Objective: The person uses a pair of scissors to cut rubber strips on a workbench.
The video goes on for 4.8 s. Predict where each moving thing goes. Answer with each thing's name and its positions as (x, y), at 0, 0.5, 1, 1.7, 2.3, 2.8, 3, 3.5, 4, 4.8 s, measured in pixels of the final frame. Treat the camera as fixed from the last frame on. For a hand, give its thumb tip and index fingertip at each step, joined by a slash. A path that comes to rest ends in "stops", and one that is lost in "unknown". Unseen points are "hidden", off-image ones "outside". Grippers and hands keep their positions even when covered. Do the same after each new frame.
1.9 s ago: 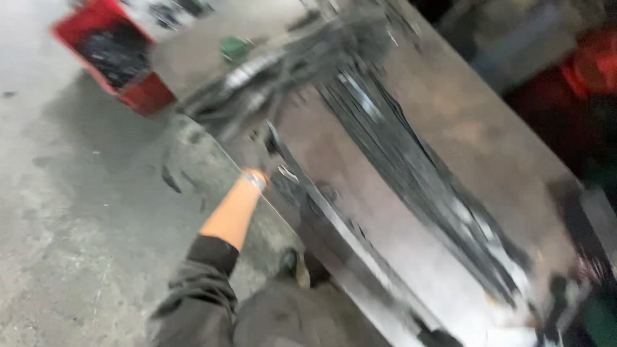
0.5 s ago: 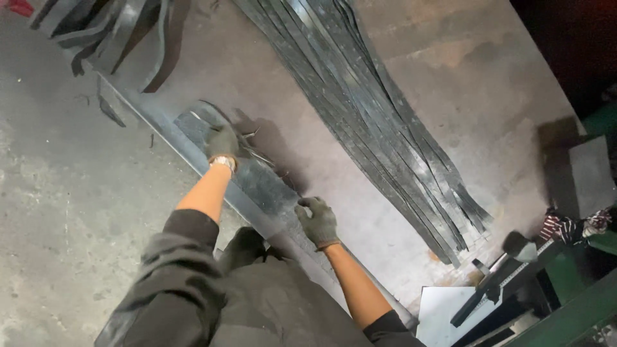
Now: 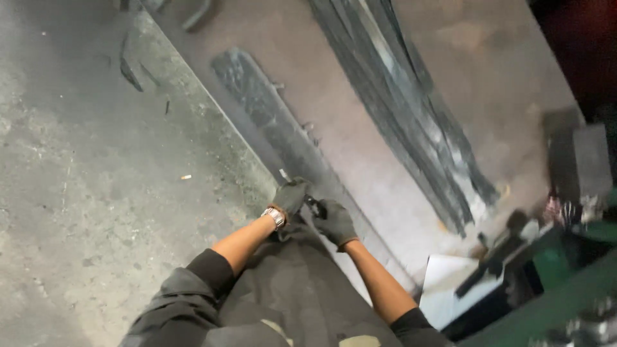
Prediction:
metal scissors: (305, 196) (364, 272) (353, 282) (328, 252) (317, 241) (306, 227) (303, 225) (302, 223) (301, 223) (298, 209)
wide dark rubber sheet: (301, 159) (301, 159) (285, 161) (266, 139) (279, 151) (281, 157) (281, 157) (279, 156) (279, 156) (284, 156)
left hand: (306, 188)/(307, 189) (312, 220)/(327, 209) (274, 170)/(278, 161) (283, 198)/(271, 200) (288, 199)/(285, 198) (287, 205)/(287, 204) stops
right hand: (315, 215)/(320, 205) (354, 287)/(361, 292) (344, 295)/(353, 299) (328, 266)/(338, 273) (318, 252)/(319, 256) (304, 241)/(315, 245) (300, 238)/(311, 243) (298, 235)/(307, 241) (301, 238)/(307, 240) (294, 224)/(302, 231)

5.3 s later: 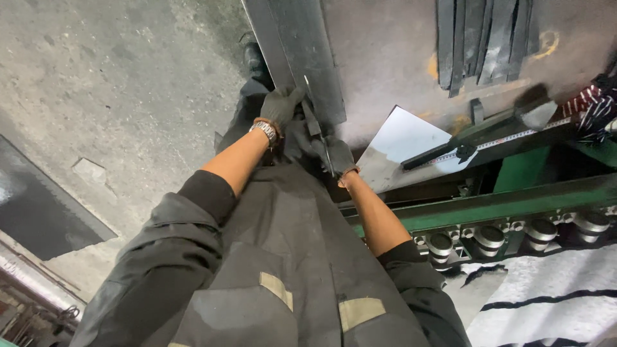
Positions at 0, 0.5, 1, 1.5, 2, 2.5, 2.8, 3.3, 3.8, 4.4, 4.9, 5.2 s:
metal scissors: (320, 125) (317, 129) (316, 111) (316, 102) (314, 106) (315, 108) (315, 106) (316, 89) (320, 105) (320, 104) (323, 88) (323, 108)
wide dark rubber sheet: (309, 58) (308, 54) (307, 50) (310, 48) (305, 48) (307, 48) (308, 48) (309, 46) (315, 44) (318, 46) stops
left hand: (303, 93)/(299, 97) (301, 90)/(296, 92) (302, 93)/(305, 97) (306, 96)/(307, 106) (292, 72)/(279, 45) (294, 75)/(280, 51) (297, 70)/(283, 49) (302, 86)/(287, 61) (301, 73)/(286, 45) (302, 65)/(284, 42) (311, 87)/(297, 60) (307, 87)/(296, 65)
right hand: (311, 143)/(319, 148) (311, 146)/(320, 149) (315, 140)/(318, 140) (318, 125)/(314, 128) (313, 139)/(315, 131) (315, 129)/(319, 130) (314, 130)/(320, 130) (316, 112)/(322, 113) (317, 123)/(321, 124) (320, 124)/(325, 125) (318, 112)/(329, 115) (316, 127)/(328, 128)

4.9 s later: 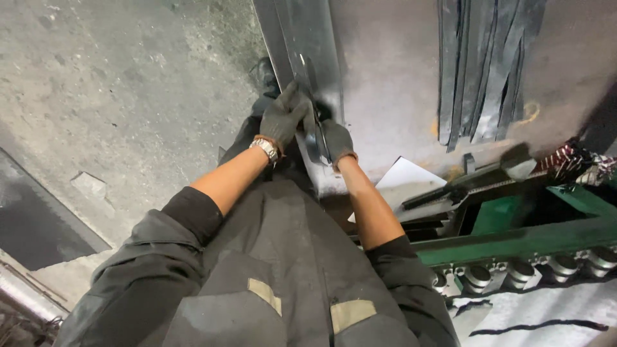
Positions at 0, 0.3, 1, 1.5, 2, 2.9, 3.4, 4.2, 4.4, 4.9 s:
metal scissors: (314, 108) (314, 127) (311, 128) (313, 115) (312, 120) (313, 111) (313, 112) (310, 106) (310, 108) (314, 83)
wide dark rubber sheet: (316, 67) (314, 71) (311, 73) (313, 63) (312, 65) (313, 59) (308, 54) (309, 57) (309, 57) (312, 50)
left hand: (306, 107)/(292, 82) (302, 107)/(290, 86) (295, 100)/(282, 77) (304, 114)/(292, 89) (296, 89)/(284, 64) (299, 90)/(287, 66) (296, 97)/(283, 72) (291, 75)/(282, 61) (292, 77)/(279, 52) (300, 83)/(291, 57)
right hand: (310, 130)/(320, 133) (308, 144)/(319, 146) (315, 146)/(317, 147) (309, 133)/(317, 137) (306, 137)/(314, 140) (308, 130)/(311, 131) (303, 130)/(313, 133) (305, 131)/(314, 130) (307, 130)/(315, 131) (305, 107)/(317, 109)

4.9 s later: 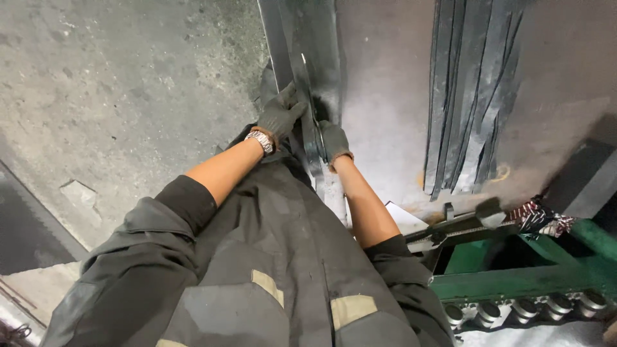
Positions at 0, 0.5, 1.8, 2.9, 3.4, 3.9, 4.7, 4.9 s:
metal scissors: (313, 106) (312, 132) (309, 115) (307, 125) (307, 106) stops
left hand: (305, 105)/(297, 81) (295, 104)/(283, 79) (299, 106)/(290, 83) (291, 91)/(278, 66) (296, 98)/(284, 71) (285, 83)/(279, 70) (282, 74)/(269, 50) (283, 74)/(268, 51)
right hand: (304, 128)/(315, 131) (303, 152)/(312, 149) (300, 135)/(309, 137) (303, 145)/(310, 144) (301, 124)/(306, 127) (298, 129)/(303, 129) (307, 124)/(310, 126) (305, 125)/(309, 125)

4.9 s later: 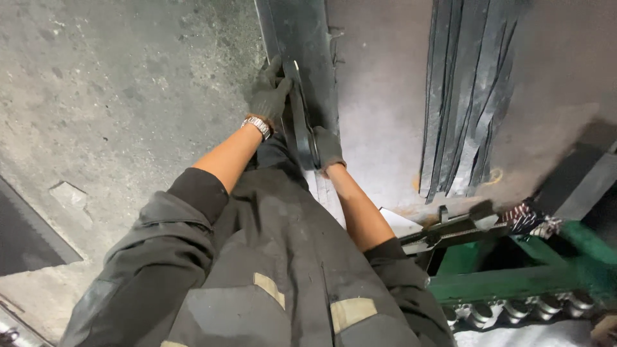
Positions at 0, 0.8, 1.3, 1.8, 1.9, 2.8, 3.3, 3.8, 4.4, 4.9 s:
metal scissors: (306, 110) (311, 100) (307, 119) (304, 117) (304, 111) (302, 123) (300, 120) (299, 100) (306, 128) (303, 125)
wide dark rubber sheet: (315, 82) (319, 77) (316, 88) (315, 89) (315, 87) (311, 91) (310, 92) (311, 84) (315, 99) (314, 100)
left hand: (290, 77)/(276, 54) (299, 97)/(289, 72) (291, 88)/(277, 63) (291, 85)/(277, 62) (292, 90)/(279, 66) (286, 89)/(273, 65) (285, 80)/(271, 61) (287, 86)/(278, 74) (289, 94)/(276, 72) (288, 89)/(273, 71)
right hand: (307, 128)/(311, 129) (302, 119)/(309, 123) (302, 141)/(309, 141) (305, 135)/(308, 137) (301, 131)/(307, 133) (298, 143)/(306, 145) (301, 138)/(305, 140) (298, 122)/(304, 124) (302, 147)/(309, 151) (309, 142)/(312, 145)

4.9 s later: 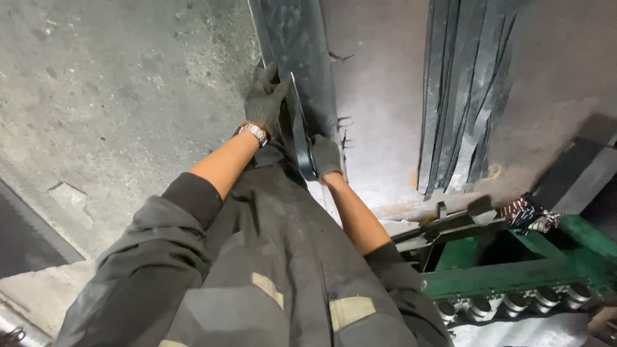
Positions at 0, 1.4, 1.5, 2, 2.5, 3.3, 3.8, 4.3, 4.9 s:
metal scissors: (304, 121) (299, 117) (300, 120) (300, 105) (294, 104) (296, 106) (291, 89) (291, 86) (287, 84)
left hand: (288, 85)/(272, 67) (282, 88)/(270, 68) (282, 87)/(271, 68) (288, 94)/(278, 74) (275, 74)/(266, 55) (276, 73)/(264, 52) (277, 77)/(271, 63) (282, 77)/(277, 65) (274, 53)/(269, 37)
right hand: (310, 139)/(313, 142) (302, 136)/(306, 139) (306, 136)/(307, 138) (295, 127)/(299, 125) (299, 127)/(303, 128) (302, 124)/(305, 128) (300, 113)/(302, 114) (292, 109)/(298, 111) (293, 107)/(299, 110)

